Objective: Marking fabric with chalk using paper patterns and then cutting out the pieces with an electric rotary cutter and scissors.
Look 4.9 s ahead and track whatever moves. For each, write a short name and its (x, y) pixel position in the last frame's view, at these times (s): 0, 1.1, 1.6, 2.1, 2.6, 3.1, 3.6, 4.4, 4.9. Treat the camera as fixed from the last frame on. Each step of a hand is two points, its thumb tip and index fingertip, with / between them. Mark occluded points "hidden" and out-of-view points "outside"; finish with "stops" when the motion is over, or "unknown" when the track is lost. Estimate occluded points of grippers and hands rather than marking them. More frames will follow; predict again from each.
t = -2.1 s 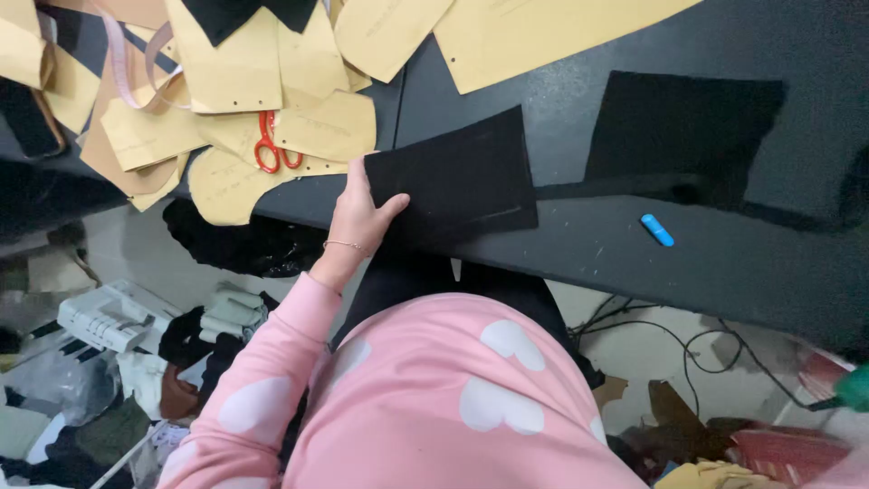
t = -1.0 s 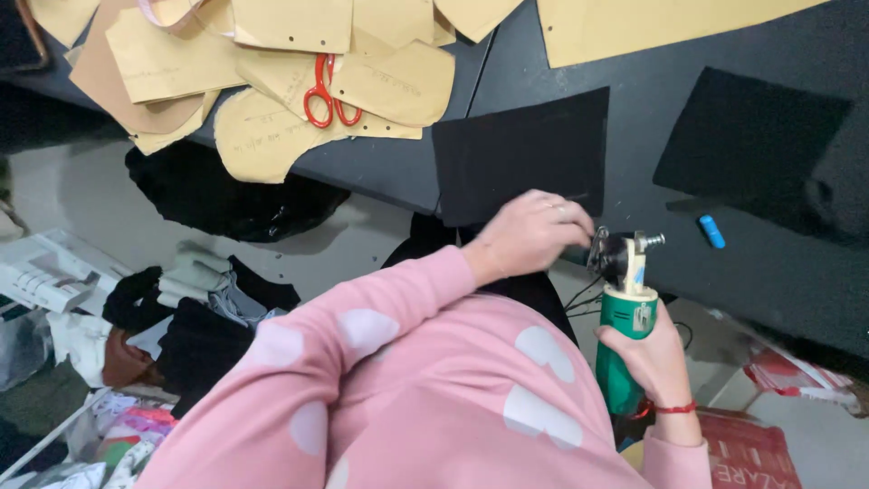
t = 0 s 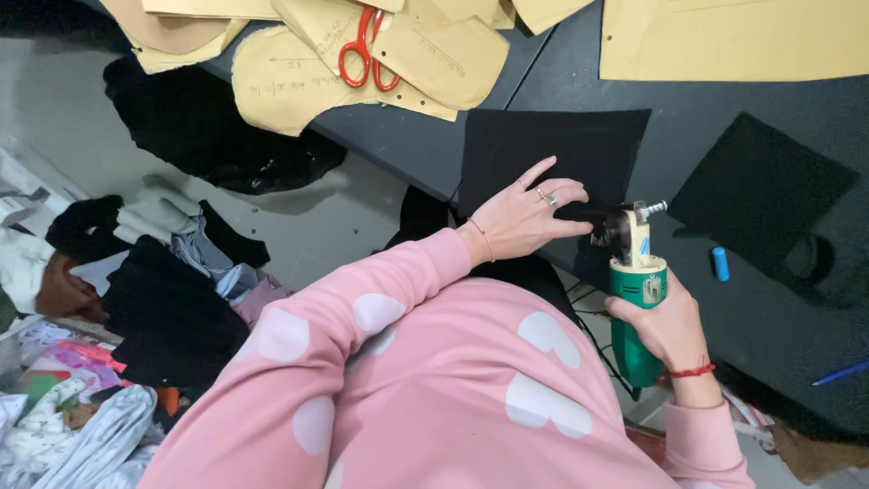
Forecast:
green electric rotary cutter: (637, 288) (642, 194) (659, 227) (676, 354) (622, 320) (630, 287) (635, 248) (648, 151) (628, 112)
black fabric piece, rounded pocket outline: (554, 163) (540, 155) (523, 162) (542, 180) (554, 169) (551, 167) (547, 169) (524, 156) (515, 159)
left hand: (557, 226)/(585, 227) (554, 224)/(579, 224) (564, 217)/(587, 197) (494, 243)/(516, 247) (552, 239)/(577, 228) (541, 235)/(573, 231) (543, 238)/(565, 234) (545, 235)/(549, 235) (548, 233)/(542, 236)
right hand: (610, 303)/(634, 272) (613, 210)/(630, 186) (631, 242)/(654, 222) (644, 359)/(670, 347) (598, 336)/(621, 303) (606, 305)/(627, 271) (612, 272)/(630, 234) (648, 190)/(645, 135) (648, 151)/(625, 93)

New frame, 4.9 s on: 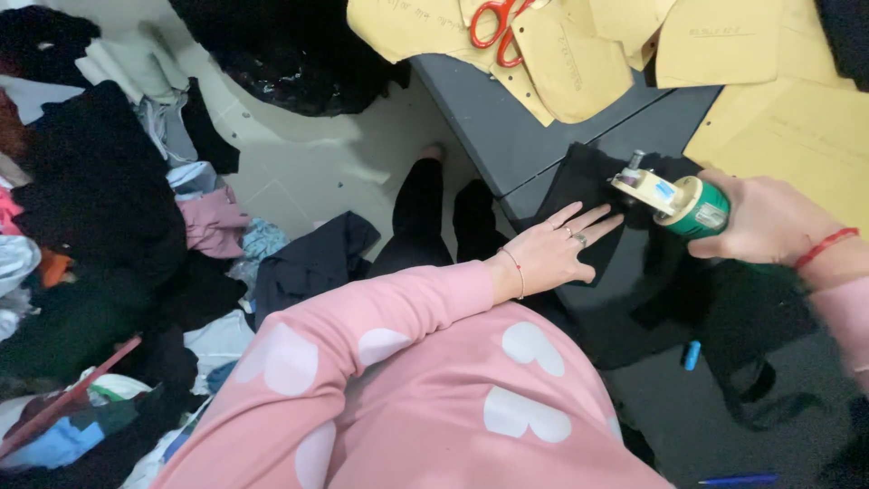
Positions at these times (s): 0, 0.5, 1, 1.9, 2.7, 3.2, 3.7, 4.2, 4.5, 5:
green electric rotary cutter: (695, 208) (663, 193) (614, 186) (658, 406) (639, 353) (637, 316) (638, 284) (638, 256) (747, 348) (744, 442)
black fabric piece, rounded pocket outline: (581, 197) (563, 199) (554, 208) (639, 217) (639, 216) (637, 210) (638, 196) (648, 196) (637, 209) (638, 210)
left hand: (577, 276)/(568, 276) (570, 280)/(563, 277) (567, 280)/(565, 277) (600, 307)/(624, 286) (561, 278)/(588, 283) (556, 278)/(582, 281) (555, 278)/(578, 281) (555, 277)/(581, 280) (555, 275)/(576, 277) (618, 263)/(624, 258)
right hand: (697, 249)/(699, 191) (682, 234)/(670, 171) (633, 227)/(627, 170) (623, 404)/(651, 381) (609, 366)/(634, 330) (608, 334)/(633, 299) (609, 301)/(633, 268) (606, 279)/(634, 242) (686, 348)/(727, 323) (704, 421)/(742, 455)

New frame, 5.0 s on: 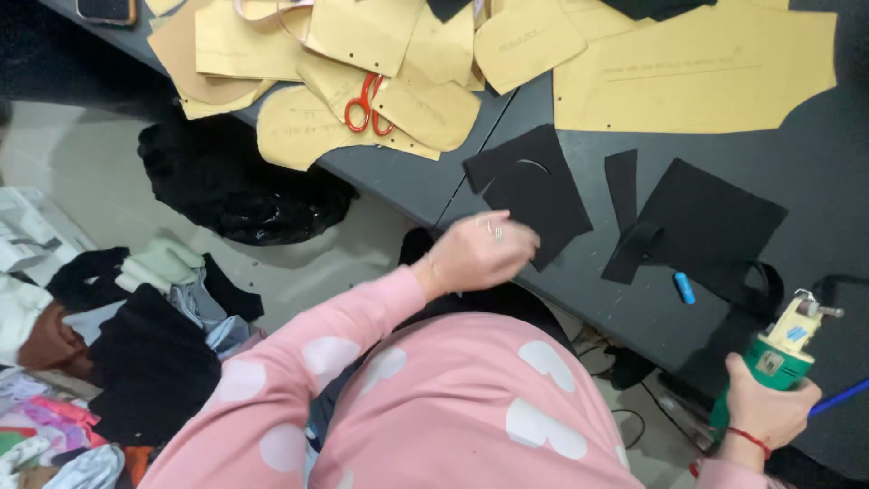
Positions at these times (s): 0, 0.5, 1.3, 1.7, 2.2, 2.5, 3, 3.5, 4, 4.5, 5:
green electric rotary cutter: (774, 364) (794, 364) (796, 374) stops
blue chalk stick: (684, 288) (684, 288) (694, 341) (692, 348) (780, 285) (686, 236) (545, 238) (662, 246) (717, 275) (785, 330) (755, 285)
small curved paper pocket pattern: (428, 111) (428, 111) (428, 111) (428, 111) (428, 111) (428, 111) (428, 111) (428, 111) (428, 111) (417, 101) (737, 184)
bunch of black fabric scraps: hidden (516, 103) (633, 251) (636, 252) (417, 208) (427, 204) (464, 231) hidden hidden hidden hidden
tapered black fabric strip: (622, 186) (622, 186) (622, 186) (622, 186) (622, 186) (622, 186) (501, 229) hidden hidden hidden hidden
left hand: (523, 248)/(525, 242) (526, 159)/(517, 134) (652, 249)/(667, 237) (626, 279)/(647, 254) (397, 201)/(404, 180) (424, 210)/(421, 189) (461, 250)/(464, 216) (196, 182)/(138, 132) (482, 63)/(486, 45) (409, 117)/(410, 67) (729, 193)/(721, 175)
right hand: (733, 360)/(790, 379) (751, 369)/(818, 380) (681, 340)/(695, 329) (678, 342)/(690, 339) (760, 277)/(785, 262) (672, 228)/(687, 223) (507, 242)/(506, 213) (625, 241)/(628, 219) (702, 264)/(713, 241) (766, 328)/(787, 324) (751, 263)/(742, 245)

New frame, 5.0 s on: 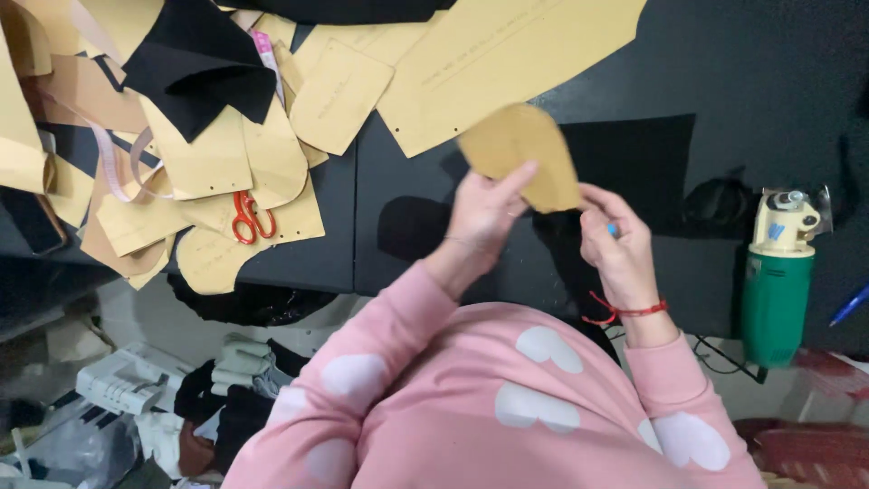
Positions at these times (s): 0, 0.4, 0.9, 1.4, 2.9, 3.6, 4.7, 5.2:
blue chalk stick: (612, 230) (668, 181) (685, 161) (574, 205) (680, 162) (673, 163) (664, 193) (589, 220)
small curved paper pocket pattern: (523, 153) (609, 189) (605, 187) (611, 168) (608, 179) (604, 171) (630, 168) (628, 171)
left hand: (522, 165)/(521, 145) (567, 204)/(565, 184) (606, 244)/(612, 202) (605, 253)/(606, 224) (607, 217)/(617, 195) (621, 195)/(632, 183) (607, 189)/(647, 177) (591, 192)/(644, 180)
right hand: (592, 211)/(587, 193) (642, 177)/(644, 160) (676, 169)/(686, 135) (575, 212)/(570, 202) (679, 163)/(683, 155) (673, 163)/(677, 157) (659, 189)/(665, 185) (577, 220)/(585, 214)

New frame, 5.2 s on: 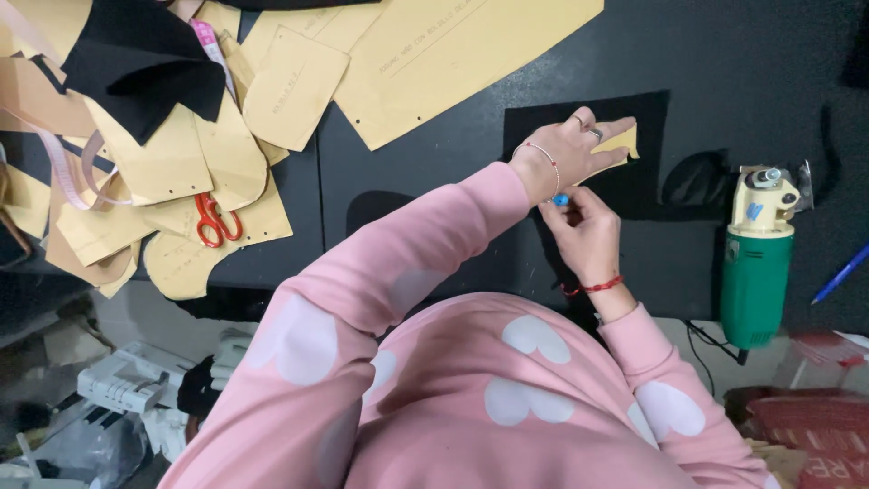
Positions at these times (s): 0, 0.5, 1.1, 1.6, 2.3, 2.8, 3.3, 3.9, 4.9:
green electric rotary cutter: (758, 254) (758, 254) (730, 266) (568, 331) (502, 276) (500, 232) (518, 201) (577, 222) (621, 203)
black fabric piece, rectangular: (587, 156) (587, 156) (587, 156) (587, 156) (551, 158) (555, 145) (562, 138) (563, 146) (557, 154)
blue chalk stick: (561, 200) (659, 236) (651, 226) stops
small curved paper pocket pattern: (604, 141) (586, 164) (566, 156) (376, 83) stops
left hand: (562, 168)/(620, 153) (547, 169)/(578, 146) (525, 155)/(528, 123) (449, 149)/(456, 106) (514, 212)/(535, 134) (513, 209)/(542, 137) (513, 204)/(545, 137) (517, 206)/(546, 145) (536, 196)/(580, 170)
right hand: (544, 203)/(553, 195) (646, 235)/(655, 228) (705, 268)/(767, 262) (567, 343)/(575, 334) (504, 294)/(526, 283) (508, 249)/(526, 248) (539, 208)/(548, 216) (587, 231)/(594, 233) (614, 224)/(633, 206)

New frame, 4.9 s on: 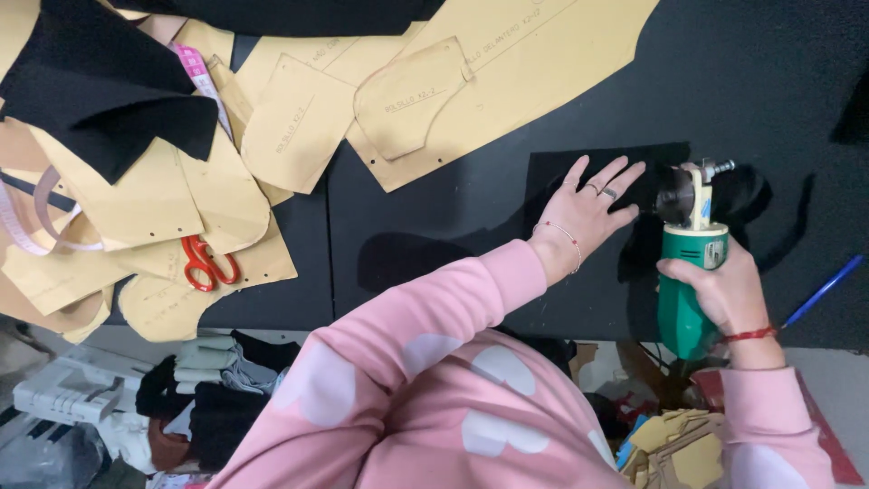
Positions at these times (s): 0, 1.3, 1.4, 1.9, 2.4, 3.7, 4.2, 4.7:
green electric rotary cutter: (693, 258) (693, 351) (642, 363) (569, 370) (565, 344) (602, 197) (620, 159) (591, 152)
black fabric piece, rectangular: (608, 190) (500, 248) (498, 243) (500, 238) (497, 234) (477, 215) (472, 211) (468, 205)
left hand: (586, 233)/(633, 209) (443, 273)/(449, 267) (451, 285)/(458, 279) (491, 309)/(511, 296) (493, 305)/(508, 300) (486, 299)/(502, 287) (502, 289)/(504, 282) (492, 285)/(494, 279)
right hand: (665, 265)/(681, 245) (657, 354)/(682, 321) (617, 374)/(637, 340) (542, 375)/(568, 346) (541, 351)/(564, 329) (602, 234)/(597, 177) (634, 202)/(618, 147) (611, 194)/(591, 135)

